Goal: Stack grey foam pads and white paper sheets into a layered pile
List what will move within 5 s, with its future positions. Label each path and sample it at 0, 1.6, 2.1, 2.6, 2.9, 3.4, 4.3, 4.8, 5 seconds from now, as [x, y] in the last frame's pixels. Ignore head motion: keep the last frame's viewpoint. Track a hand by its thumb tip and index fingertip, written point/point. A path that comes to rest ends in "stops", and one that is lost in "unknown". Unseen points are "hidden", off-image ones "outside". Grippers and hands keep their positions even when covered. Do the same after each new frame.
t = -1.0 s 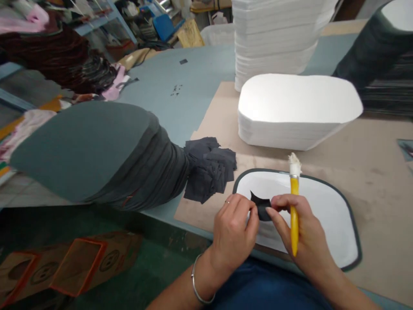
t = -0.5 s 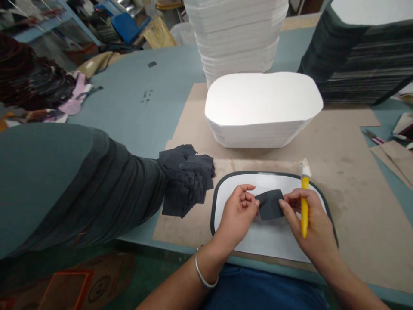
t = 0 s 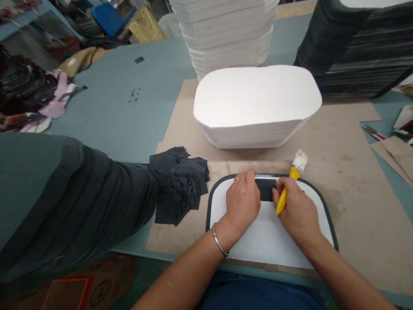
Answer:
yellow-handled glue brush: [291, 181] [260, 213] [40, 227] [323, 238] [363, 236] [349, 214] [366, 220] [366, 187] [345, 102]
small dark fabric patch: [266, 189] hidden [264, 180] [264, 180] [264, 180] hidden hidden hidden hidden
dark grey oval foam pad: [16, 185] [5, 190] [30, 233] [237, 257] [278, 245] [273, 222] [273, 224] [267, 205] [267, 205]
left hand: [252, 186]/[256, 174] outside [144, 272]/[151, 260] [179, 233]/[194, 234] [214, 223]/[221, 220] [215, 200]/[210, 209] [208, 211]/[207, 201] [197, 174]/[196, 164] [201, 110]/[193, 101]
right hand: [276, 191]/[277, 187] [215, 226]/[225, 211] outside [300, 234]/[307, 240] [333, 236]/[343, 237] [328, 222]/[333, 219] [331, 225]/[343, 219] [330, 196]/[337, 181] [308, 125]/[314, 109]

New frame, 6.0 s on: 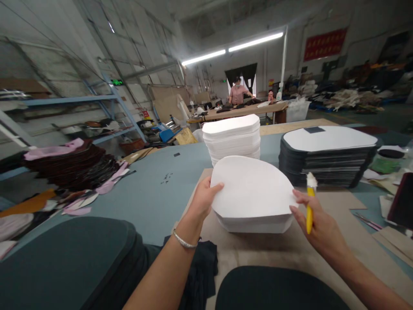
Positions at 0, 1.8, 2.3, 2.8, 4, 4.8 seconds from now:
yellow-handled glue brush: [310, 202] hidden [346, 222] [301, 174] [276, 158] [221, 165]
white oval paper sheet: [253, 187] [283, 223] [276, 239] [257, 191] stops
left hand: [229, 183]/[225, 179] [217, 216]/[218, 204] [218, 226]/[219, 230] [218, 187]/[215, 192] [267, 225]/[264, 211] [274, 230]/[266, 214]

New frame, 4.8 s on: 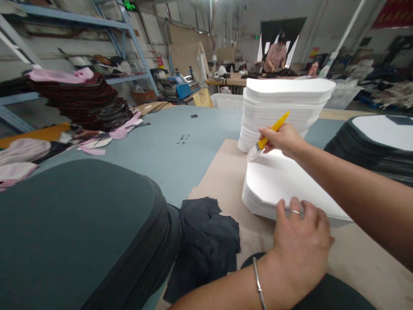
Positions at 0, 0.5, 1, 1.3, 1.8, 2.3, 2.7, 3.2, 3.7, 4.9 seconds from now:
yellow-handled glue brush: [267, 138] [297, 134] [348, 166] [402, 200] [364, 199] [397, 167] outside outside outside outside
white oval paper sheet: [296, 183] [296, 183] [296, 183] [296, 183] [296, 183] [296, 183] [296, 183] [302, 177] [301, 177] [410, 137]
left hand: [333, 234]/[320, 211] [329, 234]/[319, 210] [326, 233]/[321, 211] [323, 191]/[308, 196] [314, 160]/[298, 177] [313, 189]/[302, 192] [348, 181]/[339, 180] [347, 176]/[346, 169] [343, 162]/[338, 167] unknown
right hand: [255, 129]/[261, 139] [289, 142]/[288, 139] unknown

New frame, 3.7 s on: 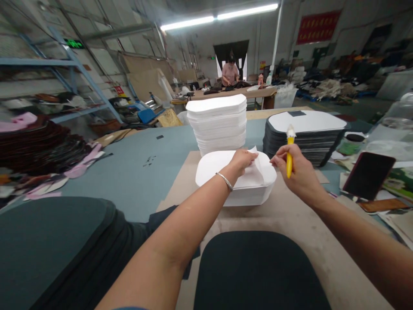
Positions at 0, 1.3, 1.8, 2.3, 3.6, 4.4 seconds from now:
yellow-handled glue brush: [290, 152] [292, 182] [310, 202] [329, 223] [339, 278] hidden
white oval paper sheet: [236, 168] [235, 134] [273, 153] [248, 203] [262, 289] [265, 290]
right hand: [274, 158]/[276, 156] [256, 180]/[258, 176] [256, 242]/[249, 217] [308, 228]/[321, 213] [317, 292]/[326, 288] unknown

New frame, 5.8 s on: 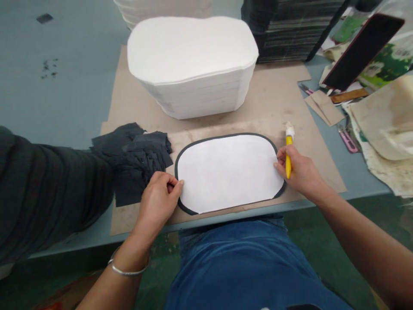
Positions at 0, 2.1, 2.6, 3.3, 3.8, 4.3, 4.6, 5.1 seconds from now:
yellow-handled glue brush: [289, 152] hidden hidden [197, 172] [248, 152] [242, 136] [248, 134] [215, 155]
small dark fabric patch: hidden hidden [132, 196] [173, 187] [222, 168] [225, 150] [223, 150] [221, 154]
left hand: [180, 182]/[175, 188] [200, 180]/[202, 170] [123, 205]/[129, 203] [167, 197]/[174, 197] [212, 169]/[208, 157] [215, 153]/[214, 140] [217, 152]/[210, 140] outside

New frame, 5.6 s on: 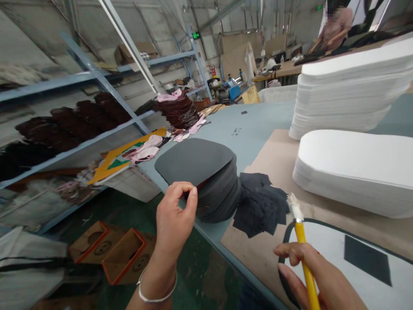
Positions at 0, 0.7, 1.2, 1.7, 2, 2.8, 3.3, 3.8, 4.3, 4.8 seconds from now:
yellow-handled glue brush: [303, 250] [269, 193] outside outside outside outside outside outside outside [317, 116]
dark grey oval foam pad: [194, 162] [202, 180] [288, 267] [393, 308] [383, 308] [389, 297] [390, 306] [380, 285] stops
left hand: [194, 189]/[196, 194] [253, 249]/[251, 256] [232, 217]/[257, 230] [315, 238]/[306, 238] [305, 237]/[296, 241] [292, 227]/[284, 221] [296, 231]/[287, 227] [347, 180]/[357, 169] [370, 185]/[366, 178] [379, 189]/[373, 174]
right hand: [287, 266]/[287, 263] [257, 204]/[266, 192] outside outside outside outside outside outside [401, 104]/[401, 121] [304, 113]/[309, 120]

